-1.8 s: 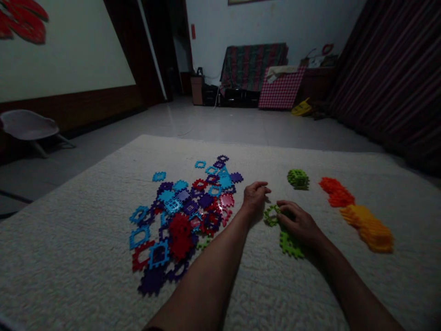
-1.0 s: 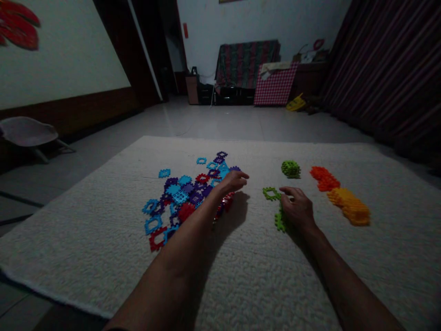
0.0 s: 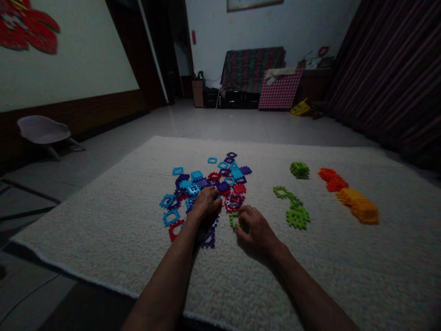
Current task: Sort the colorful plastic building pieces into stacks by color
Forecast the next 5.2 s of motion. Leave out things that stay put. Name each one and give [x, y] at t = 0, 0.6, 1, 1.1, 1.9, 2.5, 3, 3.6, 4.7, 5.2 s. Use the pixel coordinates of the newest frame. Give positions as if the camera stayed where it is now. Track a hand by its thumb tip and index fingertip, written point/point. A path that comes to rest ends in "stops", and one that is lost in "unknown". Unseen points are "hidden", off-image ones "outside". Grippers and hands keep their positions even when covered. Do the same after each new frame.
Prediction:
green square frame piece: [234, 221] [252, 207] [285, 200] [303, 195] [305, 188] [307, 177] [306, 171] [303, 173] hidden hidden
green square frame piece: [280, 192] [280, 192] [280, 192] [280, 192] [280, 192] [280, 192] [280, 192] [280, 192] [301, 181] [304, 188]
left hand: [218, 199]/[220, 195] [240, 189]/[249, 184] [257, 182]/[265, 178] [263, 184]/[269, 178] stops
right hand: [240, 227]/[241, 227] [251, 212]/[253, 205] [285, 204]/[284, 191] [307, 201]/[303, 188] [302, 188]/[308, 179] [302, 178]/[310, 169] [300, 173]/[314, 164] [299, 174]/[313, 166] [301, 181]/[297, 185] [303, 185]/[306, 183]

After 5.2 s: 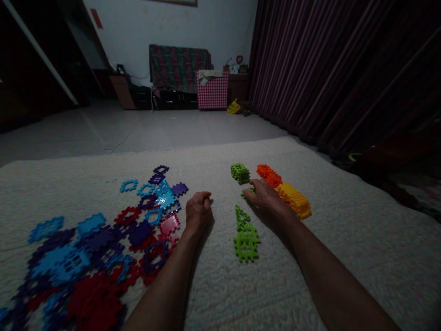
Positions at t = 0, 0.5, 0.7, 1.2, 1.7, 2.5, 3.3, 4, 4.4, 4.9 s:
green square frame piece: [247, 193] [250, 180] [248, 173] [245, 175] [244, 175] hidden hidden hidden hidden hidden
green triangle piece: [241, 215] [241, 215] [241, 215] [241, 215] [241, 215] [236, 203] stops
green window square piece: [246, 246] [246, 246] [246, 246] [246, 246] [246, 246] [246, 246] [249, 225] [253, 197] [252, 196] [251, 174]
green square piece: hidden hidden hidden hidden hidden hidden [249, 231] hidden hidden [257, 208]
right hand: [245, 191]/[248, 185] [248, 186]/[248, 172] [245, 177]/[251, 166] [240, 178]/[250, 170] [242, 178]/[251, 170] [239, 211]/[233, 198] [255, 230]/[243, 227] [249, 200]/[256, 191] [247, 198]/[255, 191] [246, 179]/[253, 167]

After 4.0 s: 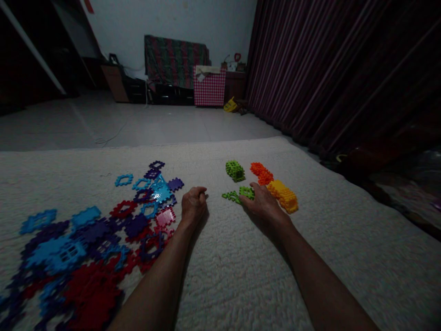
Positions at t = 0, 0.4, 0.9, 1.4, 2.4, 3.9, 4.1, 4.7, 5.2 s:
green window square piece: [246, 192] [245, 192] [245, 170] [245, 175] [242, 176] hidden hidden hidden hidden
green square piece: hidden hidden [249, 203] [249, 203] hidden [248, 190] [247, 189] [242, 178] hidden
right hand: [242, 195]/[249, 187] [241, 194]/[248, 188] [240, 175]/[247, 165] [243, 181]/[249, 168] [239, 180]/[245, 166] [243, 192]/[249, 186] [243, 194]/[246, 186] [237, 180]/[243, 167] [237, 182]/[236, 180]

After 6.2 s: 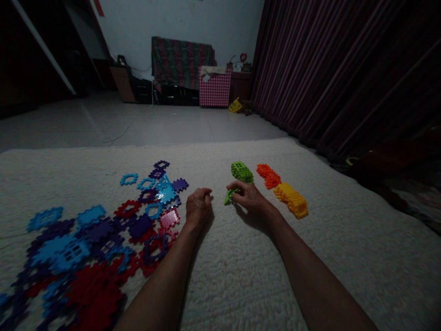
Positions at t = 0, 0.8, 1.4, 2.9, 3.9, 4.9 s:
green triangle piece: [229, 196] [242, 180] [246, 182] hidden hidden hidden
left hand: [205, 196]/[213, 192] [206, 196]/[213, 191] [205, 196]/[213, 191] [192, 236]/[198, 232] [140, 223]/[148, 219] [172, 192]/[167, 190]
right hand: [233, 196]/[228, 190] [235, 187]/[239, 171] [242, 186]/[249, 170] [222, 220]/[219, 212] stops

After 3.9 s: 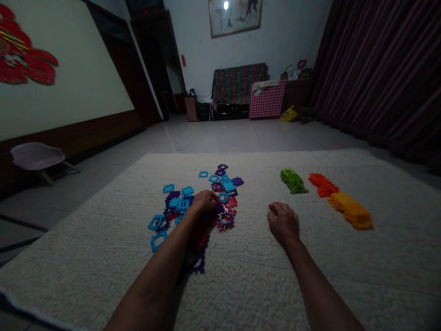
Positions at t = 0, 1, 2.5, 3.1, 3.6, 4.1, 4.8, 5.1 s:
purple solid square piece: [238, 181] [238, 181] [259, 200] [256, 203] [255, 204] [246, 211] stops
light blue solid square piece: [228, 185] [230, 183] [247, 202] [242, 204] [236, 198] [238, 202] [248, 204] [247, 203]
left hand: [213, 201]/[216, 200] [231, 187]/[227, 184] [242, 205]/[249, 203] [242, 203]/[244, 195] [234, 196]/[234, 190] [238, 195]/[236, 193] [248, 197]/[246, 194] [250, 200]/[249, 193]
right hand: [272, 212]/[269, 208] [272, 211]/[269, 207] [263, 206]/[264, 196] [261, 205]/[258, 201] [260, 205]/[261, 200] [247, 211]/[251, 198] stops

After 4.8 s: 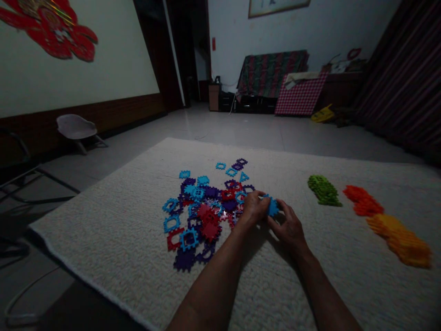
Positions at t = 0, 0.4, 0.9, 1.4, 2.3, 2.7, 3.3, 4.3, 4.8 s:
light blue solid square piece: [271, 207] [271, 205] [274, 208] [274, 208] [234, 190] [226, 180] [226, 180] hidden hidden
red square frame piece: [227, 196] [227, 196] [227, 196] [227, 196] [229, 191] [229, 189] [269, 198] [268, 203] [268, 203]
right hand: [267, 215]/[274, 200] [268, 214]/[274, 202] [270, 214]/[276, 203] [270, 214]/[276, 202] [274, 213]/[273, 205] [274, 213]/[272, 207] [284, 209]/[285, 202] [279, 217]/[273, 208] [280, 216]/[274, 209]

